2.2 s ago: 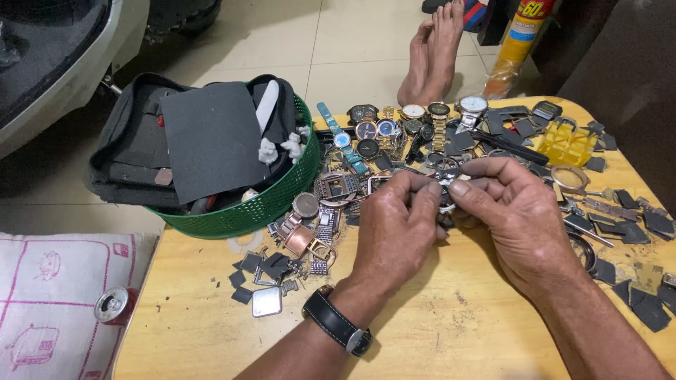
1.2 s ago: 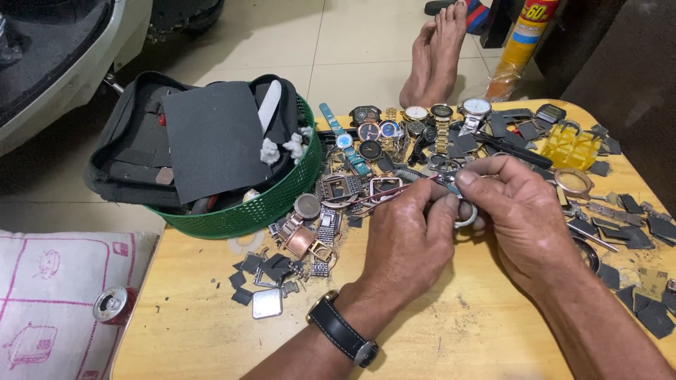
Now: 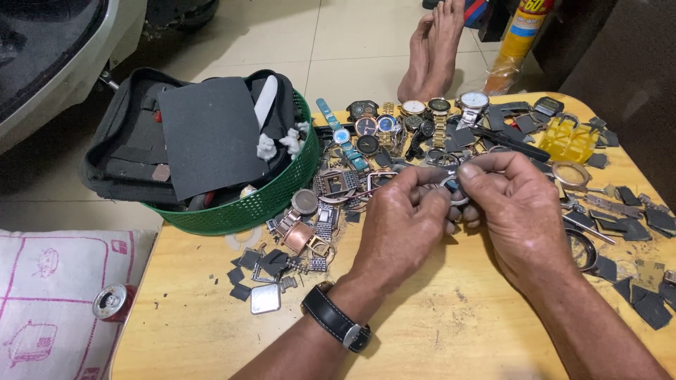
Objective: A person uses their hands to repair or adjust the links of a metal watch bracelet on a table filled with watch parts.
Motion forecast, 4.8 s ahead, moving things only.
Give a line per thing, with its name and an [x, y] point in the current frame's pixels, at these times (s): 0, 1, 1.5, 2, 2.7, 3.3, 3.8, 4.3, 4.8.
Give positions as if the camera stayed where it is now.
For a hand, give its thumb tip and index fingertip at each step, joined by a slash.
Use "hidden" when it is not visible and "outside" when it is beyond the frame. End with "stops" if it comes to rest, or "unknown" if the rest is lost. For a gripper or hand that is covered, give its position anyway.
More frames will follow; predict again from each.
silver ring-shaped watch case: [454, 191] [447, 186] [439, 183] [448, 189] [453, 191] [446, 194] [458, 196] [458, 201] [449, 195]
left hand: [441, 199]/[447, 181] [438, 194]/[447, 174] [435, 191]/[432, 164] [447, 196]/[451, 178] [449, 196]/[455, 179] [437, 192]/[451, 179] [450, 195]/[460, 188] [449, 198]/[456, 192] [440, 195]/[445, 183]
right hand: [471, 176]/[473, 162] [465, 181]/[461, 170] [475, 178]/[477, 160] [464, 179]/[466, 172] [469, 169]/[469, 162] [463, 190]/[464, 167] [471, 171]/[472, 162] [466, 176]/[467, 166] [467, 187]/[464, 165]

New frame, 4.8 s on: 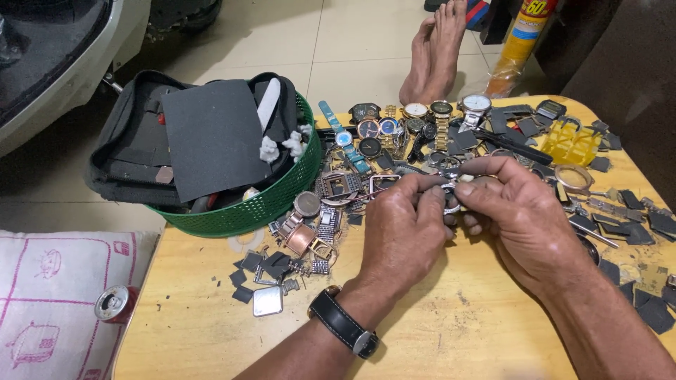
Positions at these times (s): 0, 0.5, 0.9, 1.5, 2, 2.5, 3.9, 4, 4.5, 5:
left hand: [441, 198]/[446, 186] [437, 194]/[435, 186] [438, 194]/[442, 176] [434, 193]/[433, 179] [444, 197]/[447, 185] [445, 198]/[442, 197] [440, 199]/[445, 184] [438, 198]/[446, 189] [447, 200]/[459, 184] [435, 197]/[438, 187]
right hand: [468, 190]/[465, 168] [460, 195]/[461, 171] [465, 186]/[468, 167] [454, 203]/[465, 166] [467, 186]/[473, 167] [469, 191]/[474, 163] [469, 183]/[468, 169] [469, 187]/[466, 173] [474, 190]/[468, 170] [464, 197]/[462, 170]

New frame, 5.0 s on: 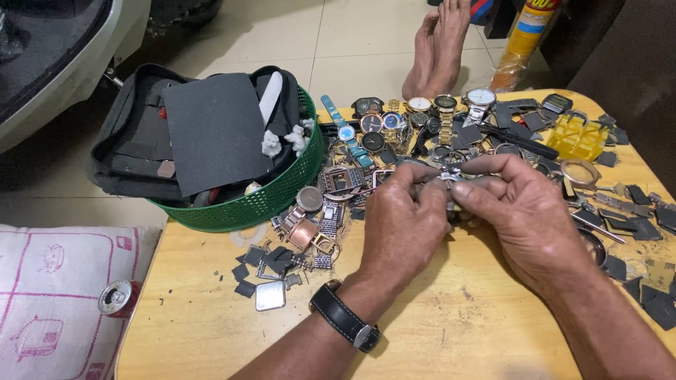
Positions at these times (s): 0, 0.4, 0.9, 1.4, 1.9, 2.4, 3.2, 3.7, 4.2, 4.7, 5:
silver ring-shaped watch case: [450, 187] [449, 188] [453, 188] [449, 187] [448, 186] [462, 192] [459, 195] [459, 197] [464, 195] [457, 197] [462, 202]
left hand: [439, 190]/[441, 180] [441, 188]/[443, 165] [447, 191]/[445, 188] [441, 188]/[442, 183] [441, 186]/[443, 183] [452, 196]/[459, 180] [450, 193]/[458, 183] [445, 192]/[449, 181] [458, 194]/[444, 170] [445, 195]/[436, 160] [448, 202]/[446, 170]
right hand: [468, 190]/[466, 163] [466, 188]/[468, 161] [472, 180]/[477, 164] [471, 185]/[476, 159] [474, 181]/[477, 156] [478, 170]/[478, 164] [472, 180]/[470, 173] [473, 185]/[469, 166] [484, 179]/[479, 158] [476, 188]/[470, 164] [471, 182]/[469, 167]

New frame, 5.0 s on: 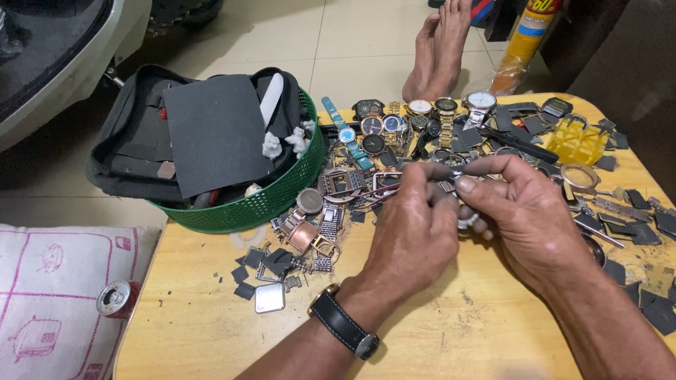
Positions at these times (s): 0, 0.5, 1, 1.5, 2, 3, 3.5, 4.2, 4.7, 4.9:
silver ring-shaped watch case: [462, 204] [452, 199] [448, 193] [454, 193] [461, 195] [448, 186] [448, 186] [450, 197] [455, 197] [462, 203]
left hand: [448, 204]/[446, 172] [438, 196]/[448, 181] [442, 194]/[443, 181] [449, 197]/[444, 188] [455, 200]/[462, 186] [439, 193]/[441, 171] [442, 191]/[442, 180] [438, 190]/[434, 170] [443, 191]/[445, 187] [451, 194]/[453, 191]
right hand: [471, 185]/[469, 169] [470, 193]/[467, 163] [474, 190]/[471, 163] [473, 179]/[474, 163] [480, 175]/[481, 162] [464, 194]/[472, 159] [469, 183]/[477, 161] [467, 191]/[470, 163] stops

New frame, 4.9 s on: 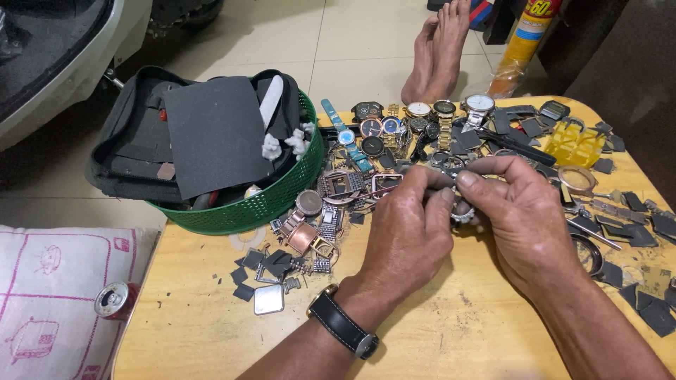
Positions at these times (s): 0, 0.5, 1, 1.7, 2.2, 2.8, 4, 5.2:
silver ring-shaped watch case: [459, 206] [448, 193] [449, 195] [454, 201] [450, 198] [452, 192] [448, 191] [446, 187]
left hand: [448, 197]/[450, 194] [437, 192]/[438, 181] [436, 192]/[444, 182] [441, 201]/[439, 172] [443, 208]/[442, 170] [445, 196]/[443, 188] [443, 194]/[447, 170] [438, 194]/[440, 175]
right hand: [469, 182]/[469, 167] [466, 193]/[457, 176] [469, 192]/[465, 167] [470, 186]/[467, 165] [466, 190]/[463, 167] [474, 192]/[474, 175] [467, 193]/[465, 163] [467, 192]/[474, 167]

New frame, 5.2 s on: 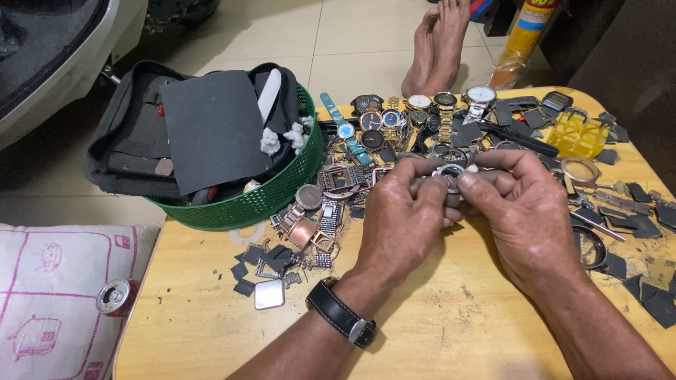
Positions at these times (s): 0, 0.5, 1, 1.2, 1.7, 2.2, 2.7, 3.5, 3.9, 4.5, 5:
silver ring-shaped watch case: [451, 178] [463, 190] [470, 198] [460, 193] [451, 183] [454, 181] [465, 186] [459, 184] [455, 183] [471, 195] [463, 185]
left hand: [442, 185]/[445, 167] [452, 196]/[459, 181] [451, 200]/[460, 190] [441, 194]/[437, 163] [438, 186]/[440, 159] [448, 187]/[442, 173] [455, 190]/[458, 174] [449, 185]/[447, 171] [449, 186]/[449, 174] [463, 203]/[471, 192] [455, 194]/[451, 185]
right hand: [473, 183]/[479, 158] [481, 169]/[486, 156] [477, 174]/[478, 161] [475, 182]/[475, 162] [475, 186]/[474, 155] [479, 183]/[480, 161] [490, 166]/[487, 157] [483, 173]/[486, 152] [477, 178]/[479, 151] [478, 173]/[482, 162] [484, 173]/[487, 156]

